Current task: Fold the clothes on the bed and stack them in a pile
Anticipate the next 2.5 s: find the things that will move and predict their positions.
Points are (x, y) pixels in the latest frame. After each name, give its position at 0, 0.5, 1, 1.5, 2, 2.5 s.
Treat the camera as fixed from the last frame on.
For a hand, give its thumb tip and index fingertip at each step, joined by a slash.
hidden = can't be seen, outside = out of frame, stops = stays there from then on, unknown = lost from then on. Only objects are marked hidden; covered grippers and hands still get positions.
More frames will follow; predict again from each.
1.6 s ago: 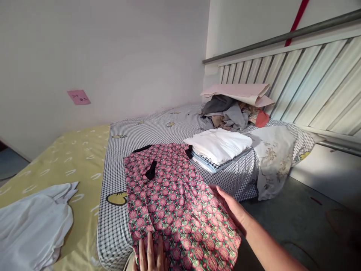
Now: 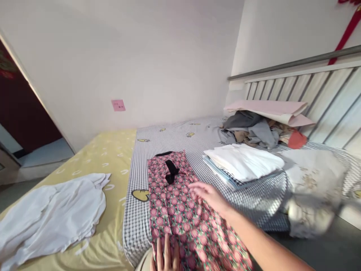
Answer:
right hand: (193, 189)/(188, 187) (243, 225)/(235, 231) (233, 244)/(232, 238) (226, 247)/(235, 269) outside/(237, 265) outside

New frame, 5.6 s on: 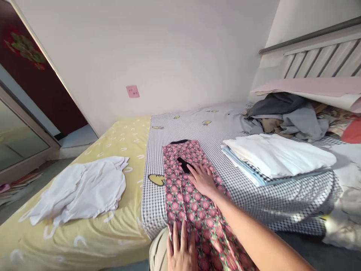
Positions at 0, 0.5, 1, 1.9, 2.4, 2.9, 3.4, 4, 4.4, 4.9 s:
pink floral blouse with black collar: (195, 202) (201, 202) (204, 209) (206, 209) (195, 181) (194, 182) (192, 181) stops
right hand: (190, 177)/(188, 166) outside/(210, 260) (277, 247)/(267, 243) (256, 262)/(247, 264) (220, 181)/(217, 184) (214, 175)/(214, 175) (193, 186)/(185, 179) (194, 183)/(194, 177) (195, 182)/(195, 176) (199, 178)/(200, 176)

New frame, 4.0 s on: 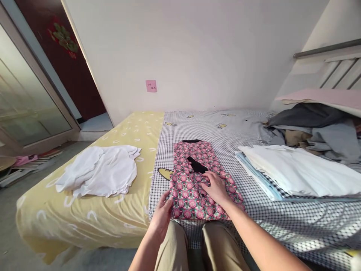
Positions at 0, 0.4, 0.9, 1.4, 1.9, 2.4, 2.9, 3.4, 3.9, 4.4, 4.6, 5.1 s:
left hand: (176, 196)/(172, 192) (177, 195)/(172, 191) (175, 192)/(173, 191) (168, 205)/(167, 205) (186, 211)/(183, 216) (182, 209)/(178, 217) (166, 205)/(162, 204) (190, 183)/(191, 173) (188, 182)/(186, 171) stops
right hand: (202, 182)/(203, 176) (204, 181)/(204, 175) (208, 178)/(210, 176) (212, 183)/(207, 172) (213, 183)/(206, 178) (212, 184)/(206, 178) (211, 183)/(204, 178) (209, 181)/(203, 177) (236, 172)/(234, 167) (229, 172)/(228, 165) (225, 171)/(222, 162) (224, 173)/(218, 168)

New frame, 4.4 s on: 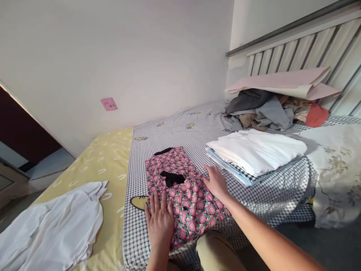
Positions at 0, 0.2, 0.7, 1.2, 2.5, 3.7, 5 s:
left hand: (167, 204)/(163, 192) (167, 204)/(163, 192) (168, 204)/(164, 192) (169, 204)/(164, 193) (169, 204)/(165, 193) (168, 203)/(163, 192) (169, 205)/(175, 194)
right hand: (204, 175)/(202, 168) (199, 178)/(194, 168) (198, 181)/(193, 177) (188, 195)/(187, 193) (186, 195)/(180, 191) (180, 199)/(174, 193) (209, 179)/(199, 176)

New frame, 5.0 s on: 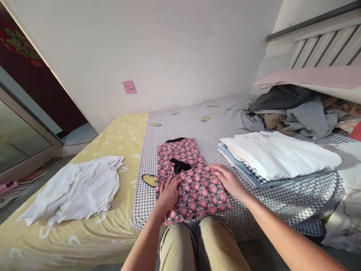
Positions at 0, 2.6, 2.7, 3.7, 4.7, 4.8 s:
pink floral blouse with black collar: (187, 179) (188, 201) (183, 185) (180, 180) stops
left hand: (174, 187)/(181, 179) (153, 200)/(156, 196) (152, 178)/(157, 177) unknown
right hand: (216, 172)/(207, 167) (217, 199)/(216, 204) (207, 177)/(204, 181) (189, 164)/(186, 155) (178, 179)/(177, 170) (178, 179)/(177, 170)

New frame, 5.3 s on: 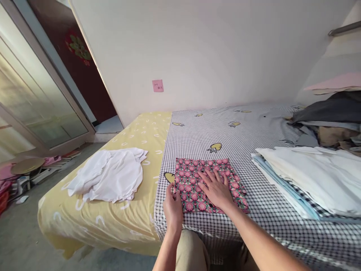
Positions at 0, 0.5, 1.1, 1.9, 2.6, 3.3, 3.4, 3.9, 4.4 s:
left hand: (177, 191)/(174, 184) (194, 173)/(195, 163) (193, 179)/(191, 169) stops
right hand: (199, 182)/(199, 172) (199, 182)/(197, 171) (199, 179)/(197, 168) (236, 184)/(233, 175) (242, 188)/(238, 178) (236, 183)/(232, 183) (236, 180)/(232, 183) (234, 175)/(229, 181) (237, 180)/(234, 181)

